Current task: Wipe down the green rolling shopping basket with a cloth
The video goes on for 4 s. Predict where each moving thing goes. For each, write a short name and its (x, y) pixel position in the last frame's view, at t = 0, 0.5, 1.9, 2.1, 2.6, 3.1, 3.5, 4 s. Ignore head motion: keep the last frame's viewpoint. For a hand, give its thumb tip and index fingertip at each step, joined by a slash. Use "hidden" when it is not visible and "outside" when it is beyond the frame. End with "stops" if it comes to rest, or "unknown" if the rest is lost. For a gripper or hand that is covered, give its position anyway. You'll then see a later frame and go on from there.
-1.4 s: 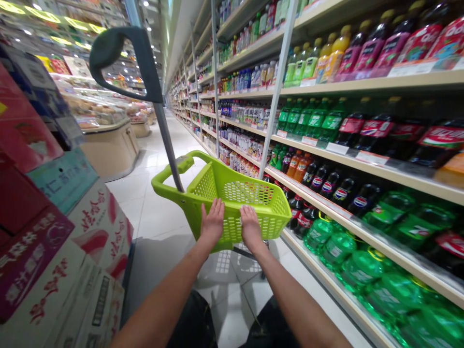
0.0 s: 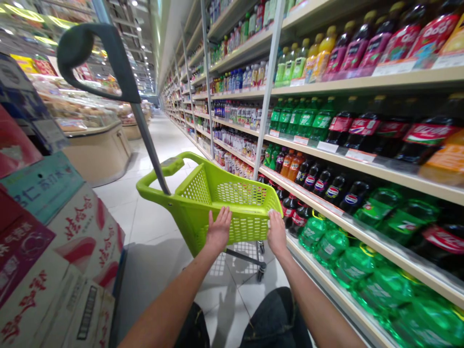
small white cloth: (270, 219) (270, 229) (231, 229) (225, 213) (213, 224) (200, 224) (186, 218) (167, 212)
left hand: (223, 226)/(232, 212) (223, 229)/(232, 214) (201, 242)/(209, 223) (198, 241)/(204, 223) (186, 239)/(191, 220) (170, 242)/(176, 220) (162, 244)/(167, 219) (155, 243)/(158, 218)
right hand: (269, 227)/(264, 212) (276, 244)/(267, 227) (234, 238)/(225, 227) (228, 231)/(219, 220) (216, 232)/(207, 222) (201, 231)/(192, 223) (184, 226)/(176, 219) (167, 223)/(159, 216)

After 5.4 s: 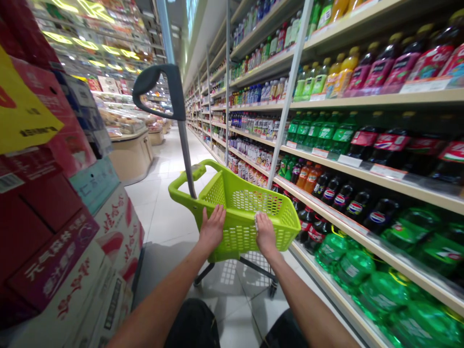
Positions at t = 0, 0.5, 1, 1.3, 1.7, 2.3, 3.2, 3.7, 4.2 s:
small white cloth: (258, 218) (270, 221) (277, 226) (286, 230) (291, 233) (261, 226) (253, 225) (255, 217) (260, 220)
left hand: (219, 225)/(226, 211) (234, 229)/(240, 216) (245, 234)/(251, 220) (246, 234)/(252, 221) (242, 235)/(248, 220) (239, 231)/(244, 217) (234, 231)/(237, 214) (234, 235)/(238, 215) (234, 230)/(238, 214)
right hand: (258, 227)/(251, 215) (275, 232)/(268, 218) (284, 237)/(278, 224) (289, 237)/(283, 224) (291, 237)/(287, 223) (269, 235)/(261, 221) (260, 231)/(253, 217) (260, 224)/(254, 211) (262, 226)/(256, 214)

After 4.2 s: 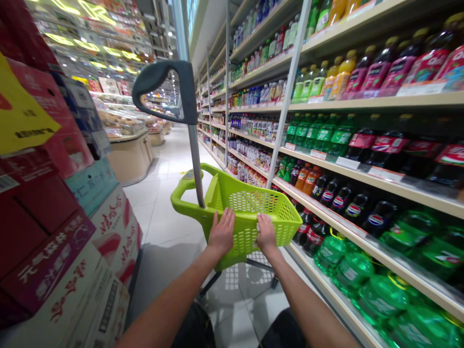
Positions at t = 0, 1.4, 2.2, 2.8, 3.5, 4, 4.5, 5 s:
small white cloth: (259, 222) (207, 213) (213, 215) (212, 209) (214, 140) (223, 190) (220, 211) (230, 215)
left hand: (232, 232)/(237, 216) (188, 225)/(193, 204) (190, 220)/(196, 200) (201, 220)/(208, 203) (202, 219)/(209, 201) (206, 221)/(213, 202) (207, 217)/(210, 198) (213, 219)/(214, 204)
right hand: (261, 228)/(255, 216) (206, 234)/(199, 227) (217, 229)/(209, 219) (218, 219)/(211, 205) (219, 162)/(205, 153) (227, 207)/(216, 200) (227, 222)/(218, 204) (233, 227)/(226, 209)

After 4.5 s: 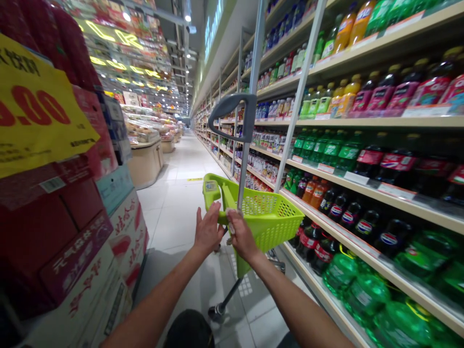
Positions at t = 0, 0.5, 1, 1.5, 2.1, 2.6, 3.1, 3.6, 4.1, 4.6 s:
green rolling shopping basket: (252, 217) (250, 216) (252, 213) (247, 216) (249, 217) (251, 217) (255, 226) (254, 221) (252, 218) (251, 217)
small white cloth: (231, 218) (239, 223) (252, 223) (273, 223) (282, 226) (267, 215) (255, 218) (255, 217) (260, 213) (261, 212)
left hand: (218, 223)/(221, 206) (224, 226)/(225, 211) (229, 218)/(231, 207) (233, 215)/(235, 203) (237, 215)/(238, 204) (239, 218)/(241, 205) (116, 267)/(100, 252) outside (3, 296)/outside outside
right hand: (236, 230)/(229, 212) (242, 235)/(236, 216) (254, 232)/(249, 213) (274, 230)/(269, 213) (280, 230)/(275, 209) (266, 222)/(261, 204) (255, 220)/(251, 206) (254, 219)/(250, 204) (258, 214)/(256, 201) (259, 213)/(258, 200)

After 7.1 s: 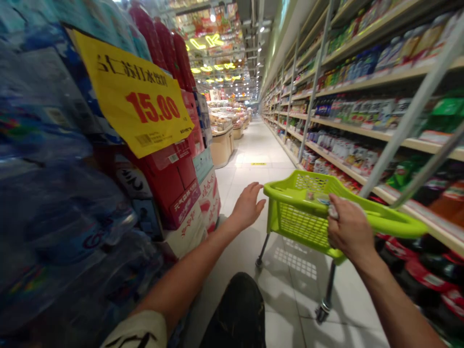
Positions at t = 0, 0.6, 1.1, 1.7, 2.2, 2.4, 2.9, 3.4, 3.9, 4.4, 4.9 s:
green rolling shopping basket: (319, 211) (321, 209) (309, 210) (299, 217) (300, 216) (303, 215) (299, 212) (299, 213) (299, 214) (301, 217) (304, 222)
small white cloth: (334, 210) (313, 208) (306, 209) (319, 206) (332, 214) (287, 200) (288, 197) (312, 202) (340, 217) (313, 206) (299, 203)
left hand: (262, 201)/(264, 188) (303, 207)/(304, 200) (292, 206)/(295, 200) (284, 204)/(286, 194) (327, 218)/(334, 209) (294, 200)/(298, 197) (293, 199)/(298, 194) (311, 207)/(317, 202) (324, 214)/(330, 210) (309, 209)/(314, 203) (301, 207)/(306, 201)
right hand: (332, 213)/(327, 196) (324, 215)/(313, 195) (315, 214)/(304, 195) (315, 201)/(319, 178) (341, 203)/(352, 185) (355, 216)/(362, 198) (349, 217)/(357, 196) (345, 219)/(358, 196) (353, 225)/(365, 202) (355, 233)/(359, 210) (353, 237)/(352, 216)

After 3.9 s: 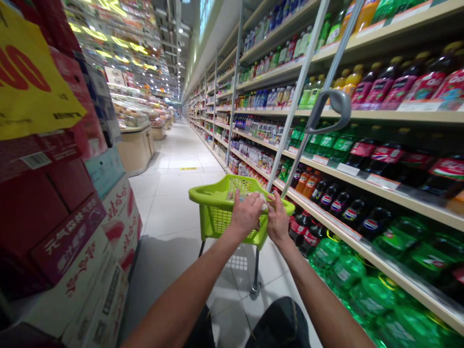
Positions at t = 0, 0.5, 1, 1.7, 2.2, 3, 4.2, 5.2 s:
green rolling shopping basket: (236, 209) (238, 211) (241, 214) (240, 224) (241, 233) (241, 228) (244, 228) (249, 225)
small white cloth: (262, 203) (246, 199) (236, 199) (255, 204) (247, 215) (260, 215) (260, 217) (268, 209)
left hand: (253, 204)/(257, 200) (243, 202)/(246, 197) (238, 202)/(241, 196) (246, 208)/(251, 202) (244, 214)/(248, 207) (252, 217)/(256, 210) (252, 218)/(257, 211) (238, 223)/(238, 209)
right hand: (270, 206)/(274, 189) (272, 211)/(272, 195) (271, 215)/(269, 201) (272, 217)/(270, 204) (275, 236)/(273, 219) (272, 223)/(271, 210) (279, 225)/(275, 213) (276, 219)/(269, 206)

